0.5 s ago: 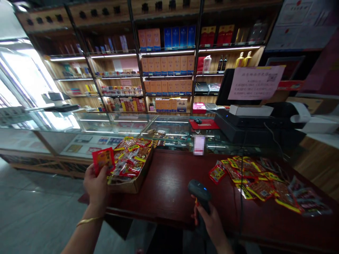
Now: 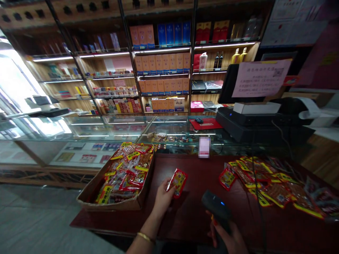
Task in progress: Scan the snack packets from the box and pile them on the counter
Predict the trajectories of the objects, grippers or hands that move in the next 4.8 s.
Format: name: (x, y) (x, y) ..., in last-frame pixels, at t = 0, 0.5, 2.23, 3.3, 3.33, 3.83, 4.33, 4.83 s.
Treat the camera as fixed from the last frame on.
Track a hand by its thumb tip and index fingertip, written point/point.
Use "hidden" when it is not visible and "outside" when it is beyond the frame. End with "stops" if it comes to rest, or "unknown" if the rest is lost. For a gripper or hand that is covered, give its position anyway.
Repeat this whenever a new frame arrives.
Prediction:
small red snack packet: (177, 183) (172, 176) (174, 178) stops
black handheld barcode scanner: (217, 209) (212, 213) (212, 228) (202, 221) (203, 222) (200, 218) (197, 215) (191, 203)
left hand: (178, 186)/(176, 181) (170, 181)/(169, 179) (173, 181)/(173, 178) (172, 181)/(175, 179) stops
right hand: (215, 220)/(208, 217) (211, 224)/(209, 230) (212, 244)/(208, 249) (201, 235)/(197, 232) (201, 235)/(197, 231) (199, 232)/(196, 231) (197, 226)/(194, 226) (190, 213)/(189, 215)

